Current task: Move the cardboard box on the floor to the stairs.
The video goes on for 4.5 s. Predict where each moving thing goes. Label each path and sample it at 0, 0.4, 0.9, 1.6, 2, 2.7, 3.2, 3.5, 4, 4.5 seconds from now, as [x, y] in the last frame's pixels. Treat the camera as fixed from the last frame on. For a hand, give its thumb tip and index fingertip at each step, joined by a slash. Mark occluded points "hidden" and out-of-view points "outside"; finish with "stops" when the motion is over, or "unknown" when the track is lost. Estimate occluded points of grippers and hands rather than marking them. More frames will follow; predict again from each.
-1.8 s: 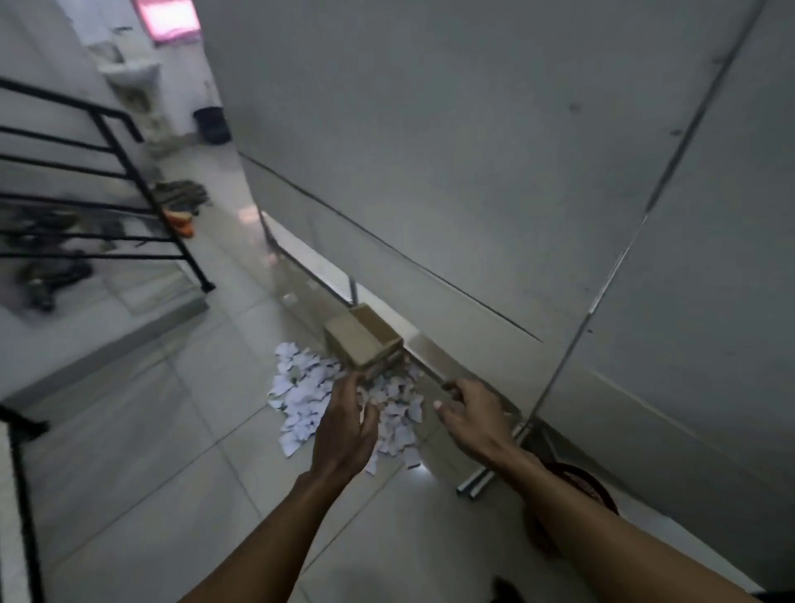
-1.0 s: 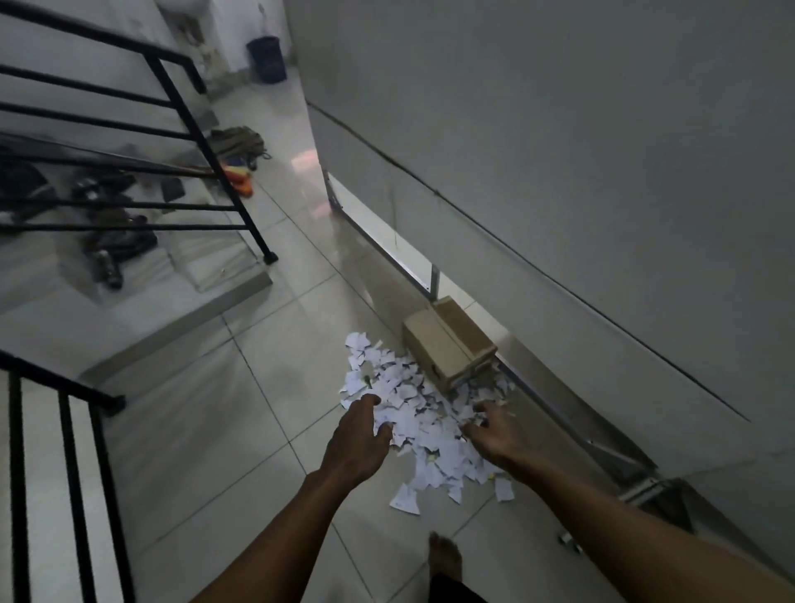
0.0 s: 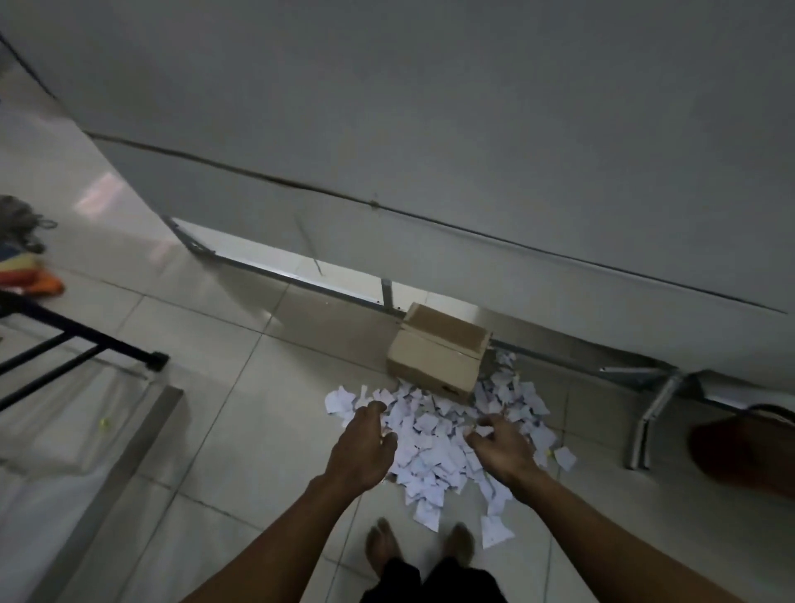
brown cardboard box: [439, 352] [439, 352] [439, 352] [437, 353] [431, 349] [320, 342] [118, 496] outside outside outside
left hand: [391, 427]/[383, 402] [389, 415]/[383, 396] [397, 380]/[388, 366] [413, 352]/[397, 346] [400, 355]/[383, 348] [270, 383]/[247, 378] [84, 586]/[56, 596] outside outside outside
right hand: [467, 428]/[476, 420] [464, 412]/[471, 410] [453, 397]/[465, 389] [463, 365]/[468, 362] [458, 360]/[468, 359] [377, 347]/[387, 341] [206, 438]/[227, 414] [54, 565]/[95, 524] outside outside/[12, 591]

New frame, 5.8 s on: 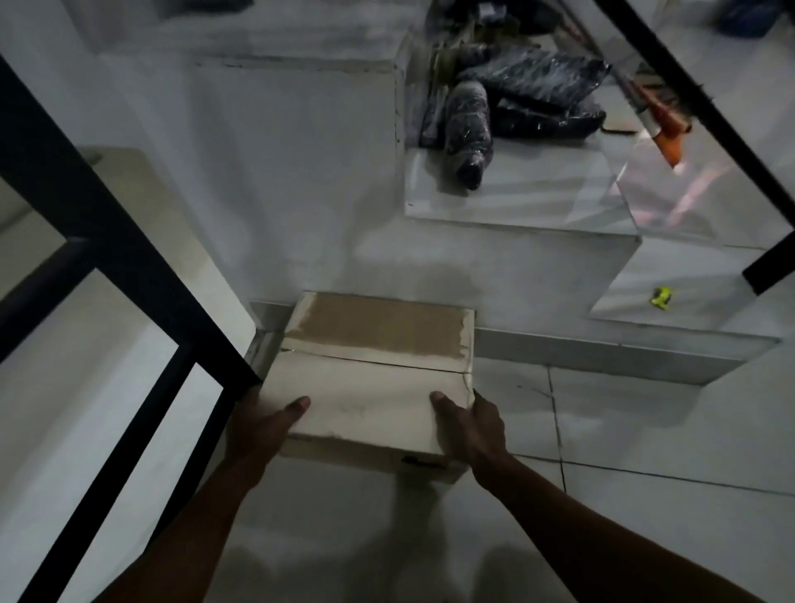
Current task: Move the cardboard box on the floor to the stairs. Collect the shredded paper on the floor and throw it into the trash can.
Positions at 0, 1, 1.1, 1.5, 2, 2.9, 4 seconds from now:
left hand: [309, 402]/[287, 384] [683, 342]/[604, 286] outside unknown
right hand: [434, 390]/[452, 390] outside unknown

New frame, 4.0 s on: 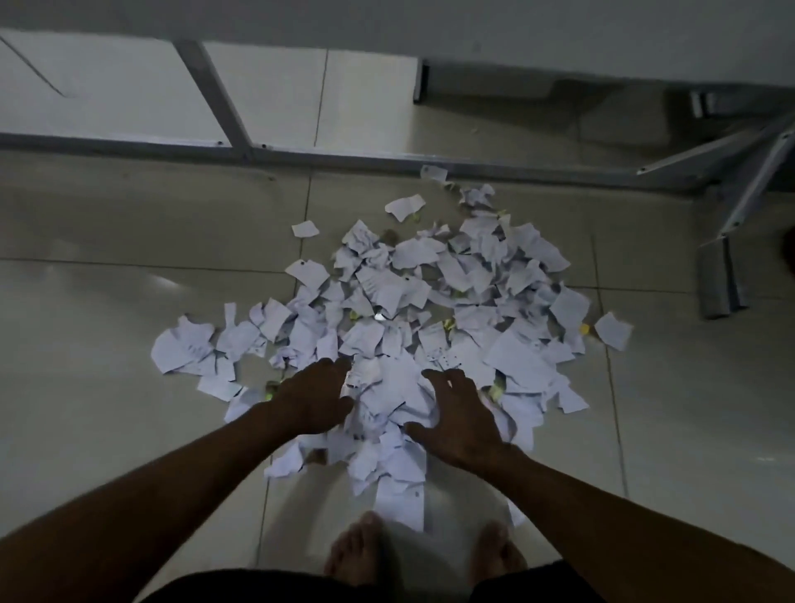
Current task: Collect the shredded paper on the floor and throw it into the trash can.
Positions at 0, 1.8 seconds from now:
bunch of white paper scraps: [388, 398] [389, 422]
left hand: [359, 393]/[349, 354] [393, 400]/[394, 395]
right hand: [401, 422]/[424, 369] [375, 422]/[386, 370]

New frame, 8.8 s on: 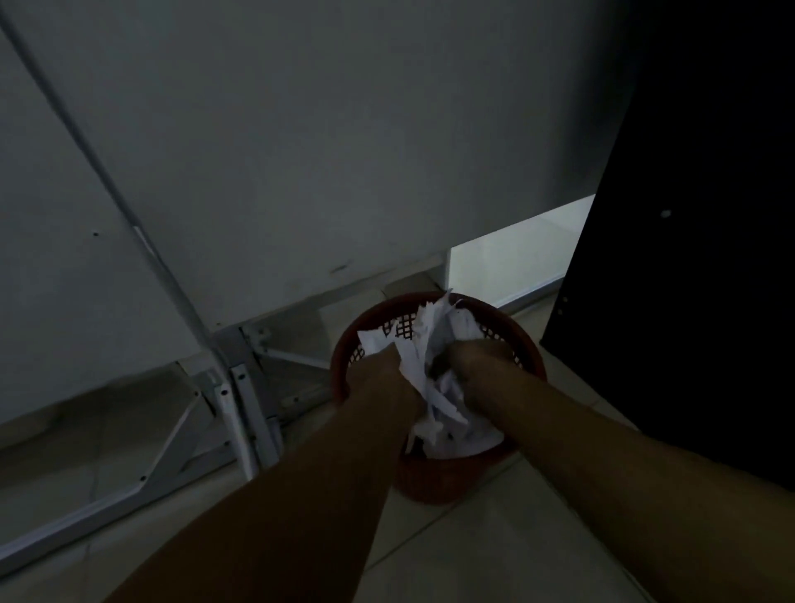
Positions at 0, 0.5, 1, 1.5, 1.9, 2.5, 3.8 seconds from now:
bunch of white paper scraps: [435, 379] [437, 397] [429, 415] [429, 415] hidden hidden hidden
right hand: [434, 360]/[432, 354] [429, 368]/[429, 367] [435, 361]/[429, 341] [178, 411]/[158, 385] outside unknown

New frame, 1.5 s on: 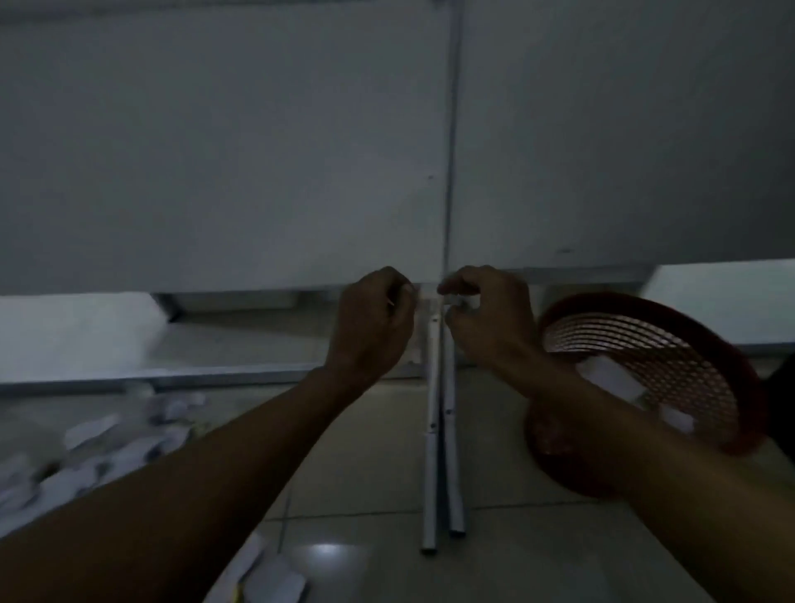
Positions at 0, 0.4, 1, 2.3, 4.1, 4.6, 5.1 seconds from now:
bunch of white paper scraps: hidden hidden outside outside hidden hidden [194, 502]
left hand: [406, 285]/[409, 297] [112, 384]/[120, 394] outside outside unknown
right hand: [449, 310]/[437, 289] [209, 415]/[194, 395] outside outside unknown

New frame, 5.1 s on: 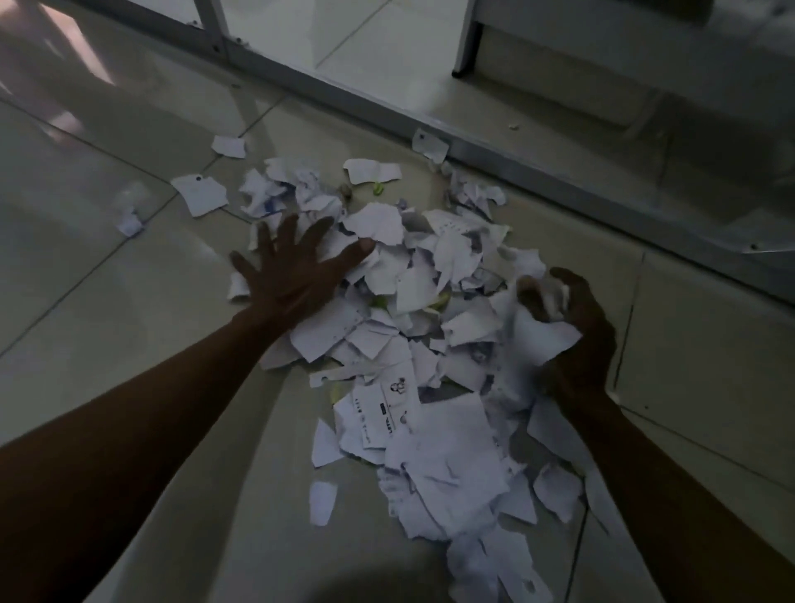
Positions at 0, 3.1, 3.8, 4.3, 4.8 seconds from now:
bunch of white paper scraps: [540, 326] hidden outside outside hidden

